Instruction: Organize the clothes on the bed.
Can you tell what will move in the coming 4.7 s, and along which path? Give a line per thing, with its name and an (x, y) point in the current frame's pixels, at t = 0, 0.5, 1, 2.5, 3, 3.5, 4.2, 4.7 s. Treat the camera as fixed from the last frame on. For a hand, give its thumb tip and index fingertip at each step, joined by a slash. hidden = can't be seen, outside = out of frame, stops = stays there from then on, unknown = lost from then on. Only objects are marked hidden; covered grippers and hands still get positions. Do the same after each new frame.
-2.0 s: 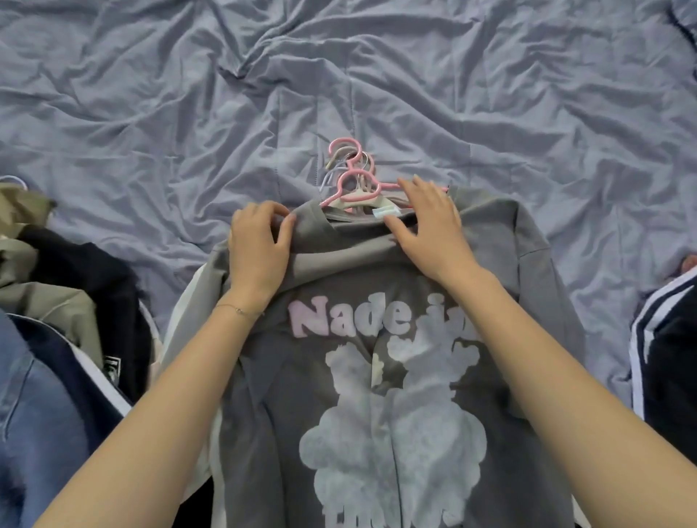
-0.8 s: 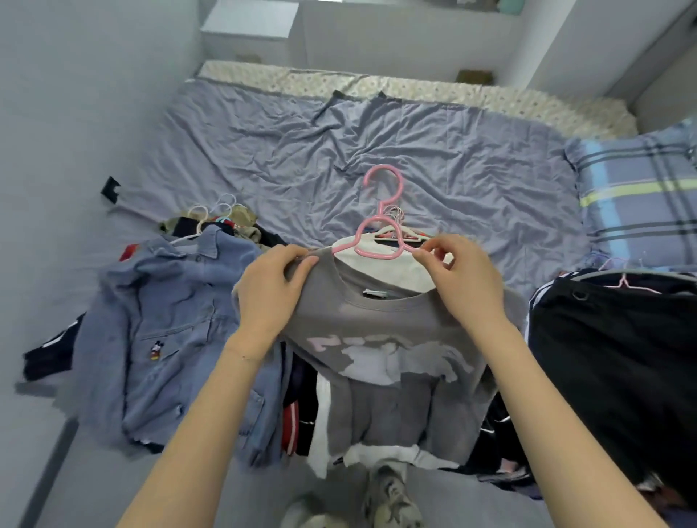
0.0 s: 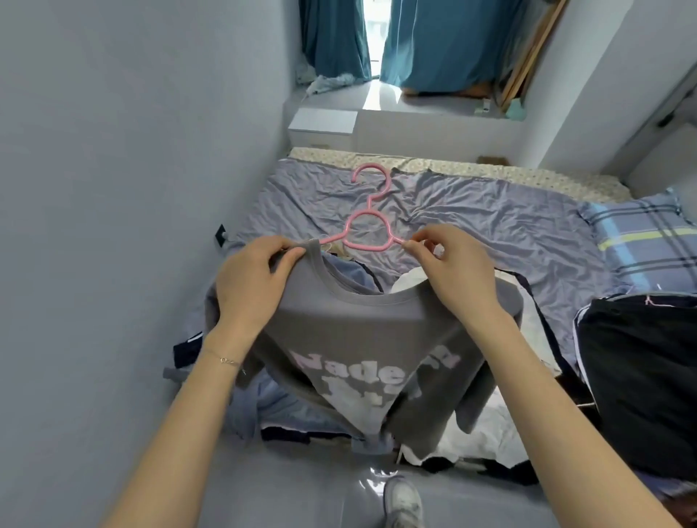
gray printed sweatshirt on pink hanger: (365, 365) (321, 336) (317, 340) (288, 338) stops
white T-shirt on hanger: (485, 425) (485, 425) (485, 425) (485, 425) (485, 425) (467, 332) (485, 346) (511, 339)
left hand: (296, 247)/(295, 249) (260, 229)/(259, 233) (270, 245)/(268, 251) (437, 267)/(430, 258) (444, 277)/(439, 266) (430, 268)/(425, 267) (447, 287)/(441, 289) (469, 277)/(462, 280)
right hand: (405, 238)/(408, 246) (337, 223)/(342, 232) (321, 238)/(323, 242) (476, 270)/(476, 260) (482, 274)/(482, 262) (475, 272)/(478, 266) (506, 289)/(507, 294) (539, 283)/(539, 290)

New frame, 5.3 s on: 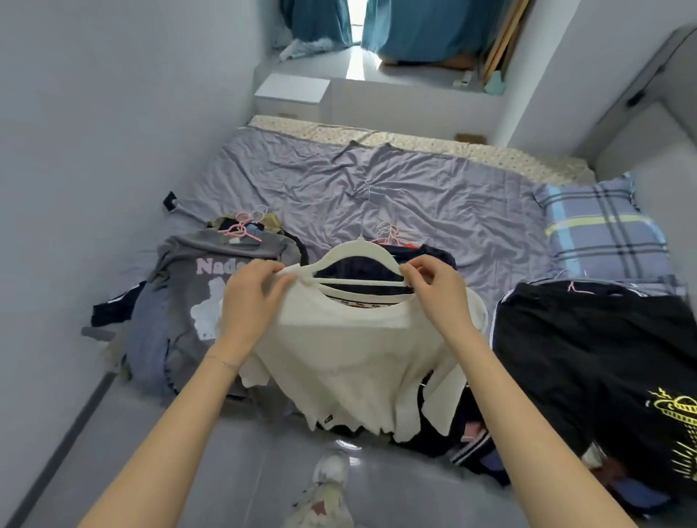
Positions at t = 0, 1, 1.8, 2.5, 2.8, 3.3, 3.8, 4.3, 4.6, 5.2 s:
white T-shirt on hanger: (354, 354) (112, 339) (224, 295) (230, 300) stops
navy velour top with chest pocket on hanger: (376, 267) (376, 267) (376, 267) (376, 267) (376, 267) (376, 267) (376, 267) (376, 267) (385, 297) (391, 293)
left hand: (291, 273)/(285, 274) outside (181, 205)/(179, 209) (198, 225)/(202, 217) (200, 235)/(205, 225) (243, 255)/(251, 243) (345, 248)/(345, 237) (367, 248)/(362, 237) (362, 246)/(356, 244) (363, 255)/(361, 256)
right hand: (403, 266)/(403, 276) (98, 213)/(105, 230) (240, 205)/(240, 208) (247, 229)/(251, 223) (243, 245)/(251, 235) (290, 279)/(303, 265) (404, 254)/(411, 243) (408, 248)/(418, 237) (409, 245)/(418, 242) (424, 253)/(435, 259)

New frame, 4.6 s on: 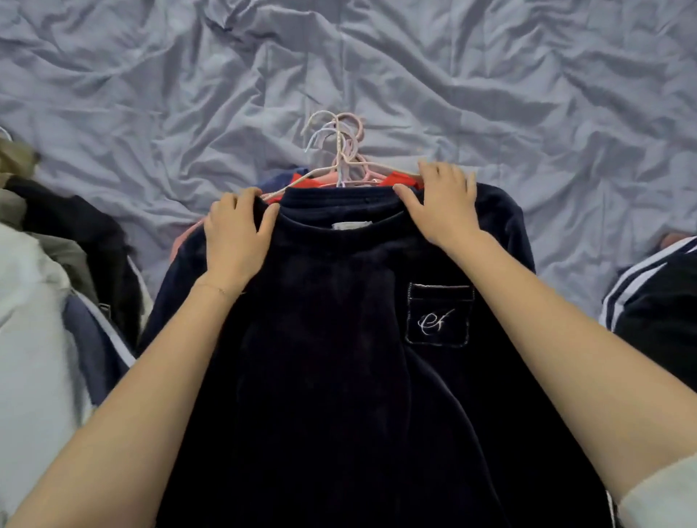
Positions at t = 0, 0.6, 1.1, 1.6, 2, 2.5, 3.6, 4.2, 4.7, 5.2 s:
navy velour top with chest pocket on hanger: (348, 370) outside outside hidden hidden hidden outside outside stops
left hand: (272, 207)/(257, 199) (190, 447)/(183, 451) unknown
right hand: (400, 185)/(421, 167) (529, 395)/(588, 425) unknown

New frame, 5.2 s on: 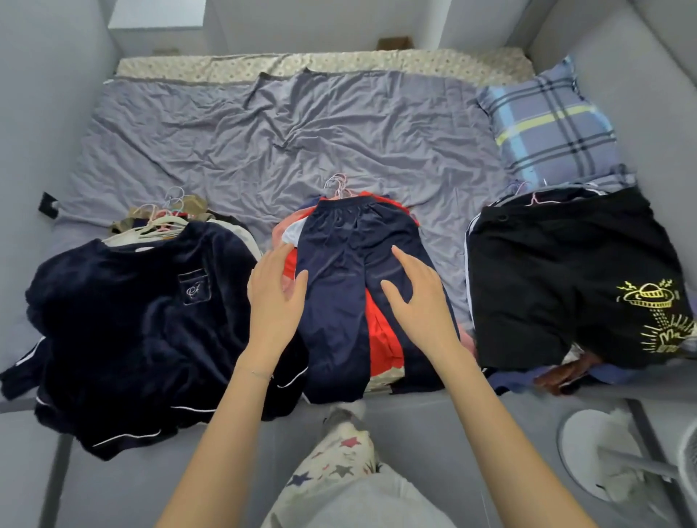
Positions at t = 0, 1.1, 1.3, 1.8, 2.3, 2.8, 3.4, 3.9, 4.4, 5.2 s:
navy track pants on hanger: (359, 288) (359, 288) (359, 288) (364, 275) (388, 258) (493, 339) (654, 379) outside (670, 253) (586, 256)
left hand: (303, 273)/(294, 245) (321, 218)/(314, 210) (316, 217)/(310, 218) (318, 214)/(317, 216) (342, 202)/(343, 202) (455, 285)/(453, 285) (614, 285)/(627, 289) outside (608, 183)/(611, 186) (534, 193)/(527, 186)
right hand: (385, 281)/(394, 247) (359, 215)/(361, 197) (357, 217)/(362, 199) (363, 203)/(368, 204) (414, 188)/(422, 195) (575, 281)/(579, 299) outside outside outside (602, 175)/(600, 165)

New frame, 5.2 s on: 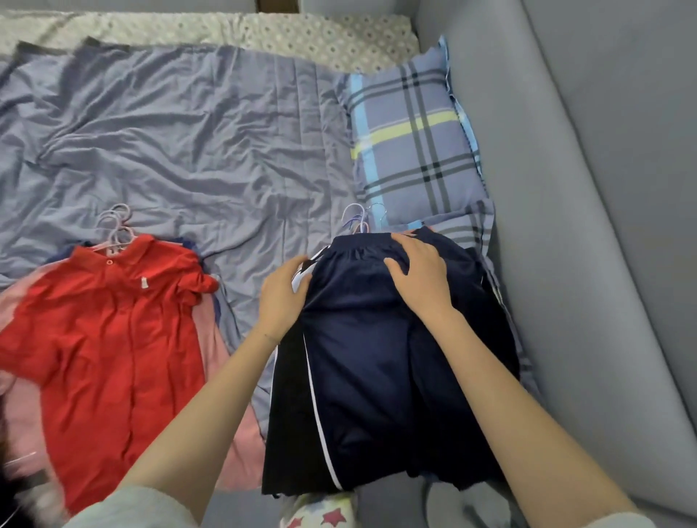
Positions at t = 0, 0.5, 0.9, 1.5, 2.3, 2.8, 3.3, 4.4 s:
navy track pants on hanger: (392, 354) (430, 307) stops
red polo shirt on hanger: (120, 365) (120, 365) (120, 365) (120, 365) (120, 365) (120, 347) (23, 405) hidden
left hand: (308, 275)/(306, 260) (198, 481)/(177, 433) outside outside (50, 293)/(41, 274) (48, 282)/(50, 285) outside unknown
right hand: (389, 259)/(394, 237) (306, 493)/(339, 422) outside outside (112, 276)/(115, 249) (111, 258)/(123, 237) (28, 299)/(50, 286) unknown

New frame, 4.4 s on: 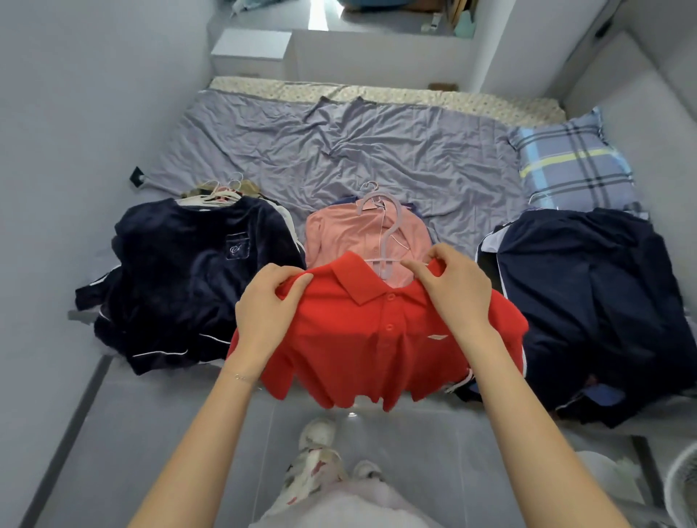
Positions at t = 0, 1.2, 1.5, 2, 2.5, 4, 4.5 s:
red polo shirt on hanger: (370, 332) (103, 250) (166, 247) (207, 269) (194, 263) stops
left hand: (307, 274)/(307, 275) (23, 169)/(29, 174) (106, 172)/(110, 179) (166, 194)/(165, 198) (157, 191)/(161, 180) (283, 228)/(283, 211) (329, 191)/(327, 178)
right hand: (403, 258)/(429, 271) (96, 154)/(131, 169) (158, 157)/(179, 167) (206, 185)/(218, 191) (198, 192)/(207, 180) (338, 244)/(357, 221) (374, 195)/(385, 179)

